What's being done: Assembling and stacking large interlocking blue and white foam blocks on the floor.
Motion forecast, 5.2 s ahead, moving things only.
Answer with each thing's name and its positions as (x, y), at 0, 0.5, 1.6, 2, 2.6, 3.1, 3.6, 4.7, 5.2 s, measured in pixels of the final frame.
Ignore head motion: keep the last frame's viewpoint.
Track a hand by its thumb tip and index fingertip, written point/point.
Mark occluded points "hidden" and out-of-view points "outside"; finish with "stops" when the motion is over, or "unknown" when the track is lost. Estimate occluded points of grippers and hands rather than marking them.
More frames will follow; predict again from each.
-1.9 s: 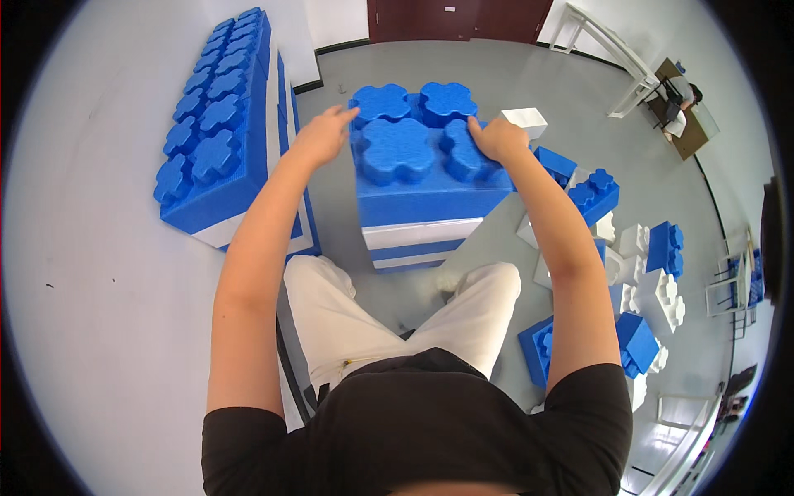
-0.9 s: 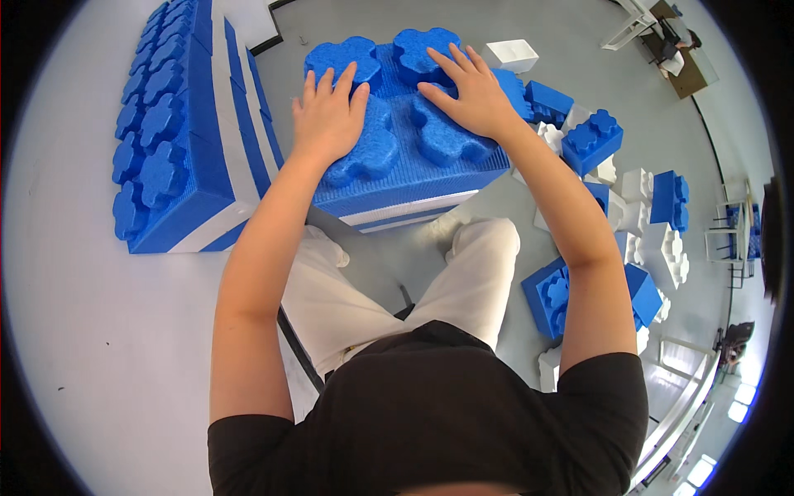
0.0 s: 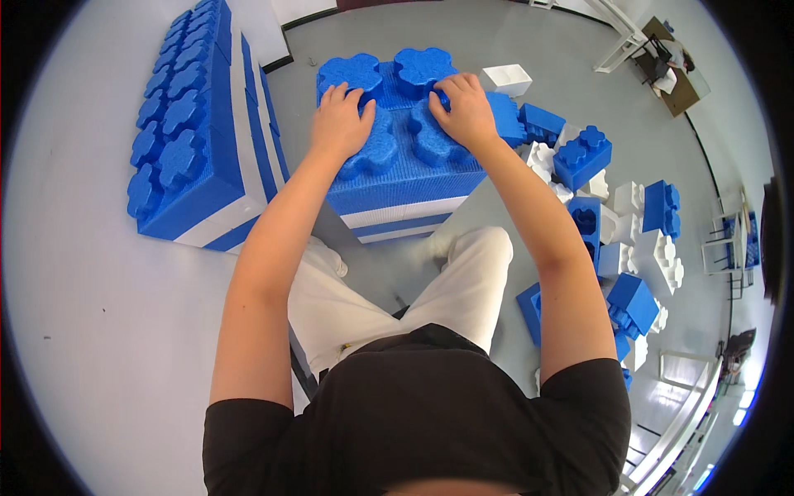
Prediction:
blue and white striped block stack: (397, 143) (395, 142) (401, 142) (421, 137) (436, 142) (376, 145) (334, 186) (298, 232) (306, 224)
left hand: (373, 106)/(360, 89) (379, 180)/(383, 109) (369, 178)/(400, 110) (387, 164)/(423, 101) (389, 154)/(443, 100) (332, 165)/(363, 97) (293, 224)/(314, 146) (266, 290)/(288, 217) (273, 301)/(287, 226)
right hand: (430, 97)/(438, 85) (427, 106)/(434, 100) (436, 102)/(440, 97) (463, 98)/(464, 95) (523, 151)/(536, 132) (550, 276)/(555, 265) (523, 301)/(526, 294) (418, 224)/(418, 199) (370, 218)/(380, 200)

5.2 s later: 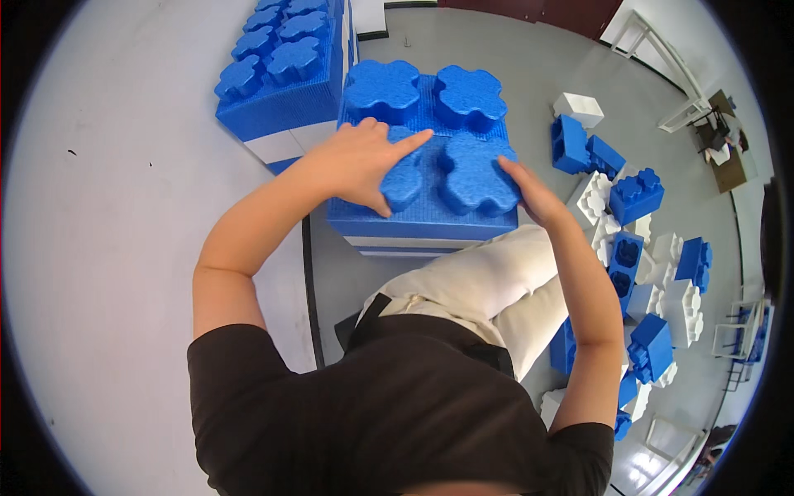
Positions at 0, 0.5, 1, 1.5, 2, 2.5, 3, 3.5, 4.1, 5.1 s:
blue and white striped block stack: (424, 151) (388, 171) (273, 190) (283, 173) (278, 182) stops
left hand: (377, 210)/(427, 135) (328, 232)/(374, 157) (235, 259)/(257, 182) (229, 231)/(259, 168) (230, 238)/(253, 175) (323, 204)/(328, 177) (289, 206)/(285, 181) (302, 196)/(307, 181) (539, 259)/(553, 255) (542, 245)/(546, 241)
right hand: (498, 160)/(493, 156) (449, 176)/(468, 156) (321, 196)/(356, 148) (321, 204)/(362, 173) (369, 192)/(377, 168) (566, 229)/(560, 221) (563, 259)/(557, 253) (562, 264)/(557, 258) (557, 253)/(553, 249) (541, 228)/(538, 230)

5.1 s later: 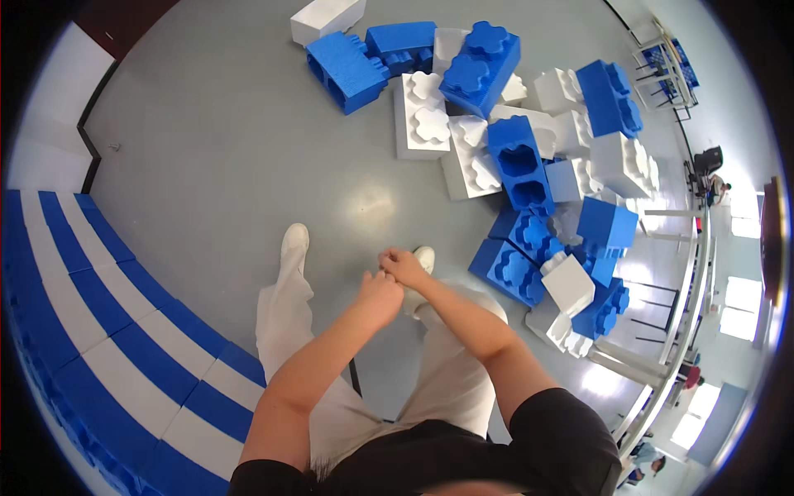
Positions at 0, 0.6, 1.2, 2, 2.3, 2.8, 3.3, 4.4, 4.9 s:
blue two-stud foam block: (347, 71) (347, 71) (337, 84) (295, 116) (266, 146) (254, 157) stops
blue two-stud foam block: (402, 46) (402, 46) (402, 46) (402, 46) (402, 46) (402, 46) (385, 55) (356, 69) (331, 100)
left hand: (395, 304)/(396, 287) (365, 201)/(360, 180) (373, 145)/(373, 125) (387, 135)/(387, 121) (390, 140)/(390, 126) (369, 128)/(370, 115) (343, 107)/(349, 94) (359, 113)/(366, 104) (361, 117)/(369, 109)
right hand: (380, 260)/(380, 256) (346, 110)/(364, 87) (336, 105)/(365, 82) (310, 150)/(316, 112) (285, 175)/(288, 145) (358, 90)/(375, 68) (374, 83)/(394, 66) (348, 86)/(369, 93) (339, 131)/(357, 121)

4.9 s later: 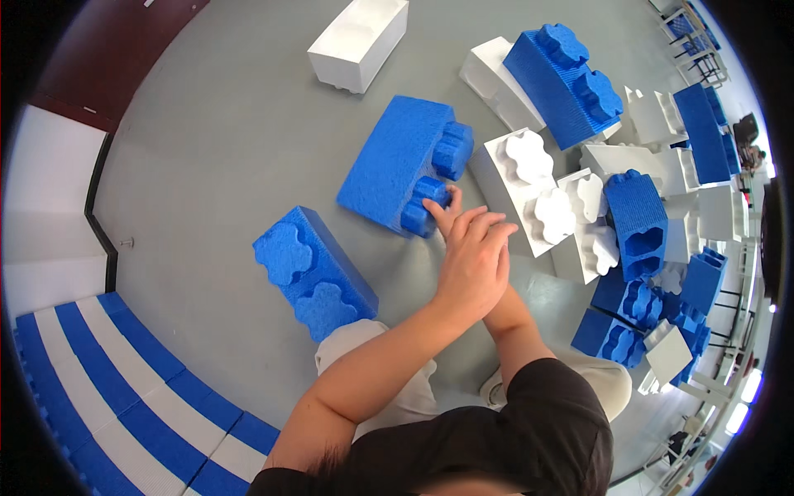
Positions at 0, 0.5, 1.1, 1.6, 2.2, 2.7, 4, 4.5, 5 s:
blue two-stud foam block: (313, 273) (313, 273) (307, 281) (320, 271) (406, 255) (411, 261) (415, 277) stops
blue two-stud foam block: (403, 164) (370, 240) (358, 241) (375, 228) (463, 210) (469, 214) (475, 246) stops
white two-stud foam block: (359, 43) (359, 43) (359, 43) (359, 43) (359, 43) (359, 43) (356, 42) (298, 190) (263, 276)
left hand: (497, 244)/(508, 227) (527, 251)/(535, 234) (563, 250)/(568, 239) (568, 242)/(565, 234) (562, 257)/(562, 242) (560, 263)/(564, 251) (352, 94)/(339, 74) (256, 237)/(265, 228) (249, 330)/(264, 322)
right hand: (423, 210)/(443, 189) (375, 286)/(376, 251) (348, 327)/(312, 306) (367, 306)/(332, 298) (443, 315)/(419, 289) (433, 281)/(428, 241) (436, 304)/(449, 291) (438, 301)/(449, 288) (522, 215)/(552, 180)

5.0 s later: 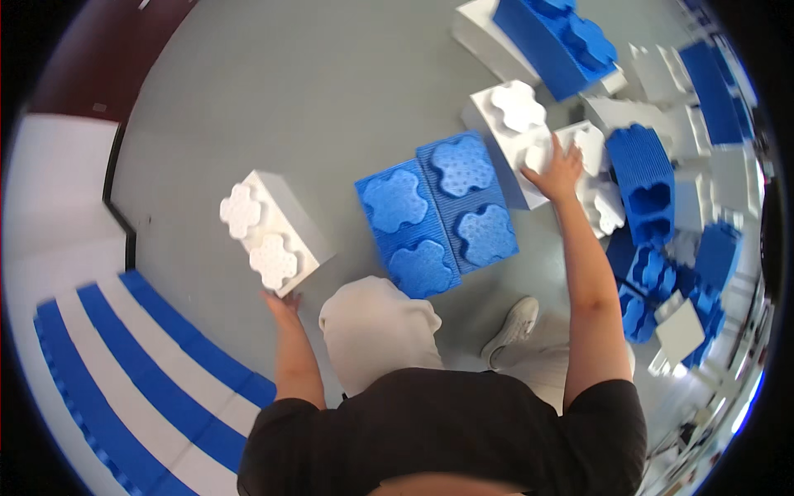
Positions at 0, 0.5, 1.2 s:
white two-stud foam block: (511, 139) (479, 83) (299, 170)
left hand: (259, 285)/(275, 278) (295, 242)/(260, 236) (295, 244)/(266, 236)
right hand: (524, 169)/(554, 134) (499, 131)/(518, 80) (305, 223)/(307, 179)

